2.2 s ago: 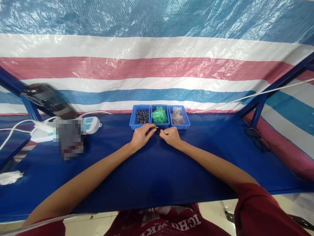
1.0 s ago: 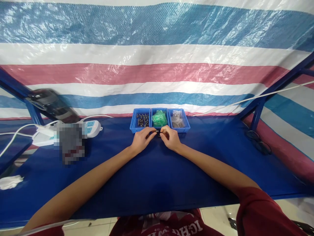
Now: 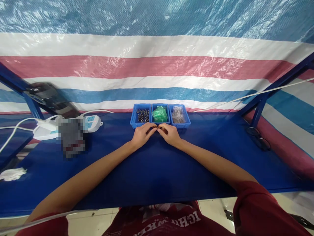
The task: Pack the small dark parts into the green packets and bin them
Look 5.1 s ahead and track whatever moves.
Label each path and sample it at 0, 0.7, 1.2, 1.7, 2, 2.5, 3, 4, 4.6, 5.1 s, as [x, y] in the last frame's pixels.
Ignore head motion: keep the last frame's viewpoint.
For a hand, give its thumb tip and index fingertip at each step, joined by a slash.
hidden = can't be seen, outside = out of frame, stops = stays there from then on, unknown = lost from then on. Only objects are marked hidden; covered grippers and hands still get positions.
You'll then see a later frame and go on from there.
left hand: [155, 130]/[157, 128] [156, 131]/[156, 128] [145, 116]/[148, 113] [151, 123]/[152, 122] [153, 128]/[154, 127] [155, 131]/[154, 135] [155, 133]/[155, 132] stops

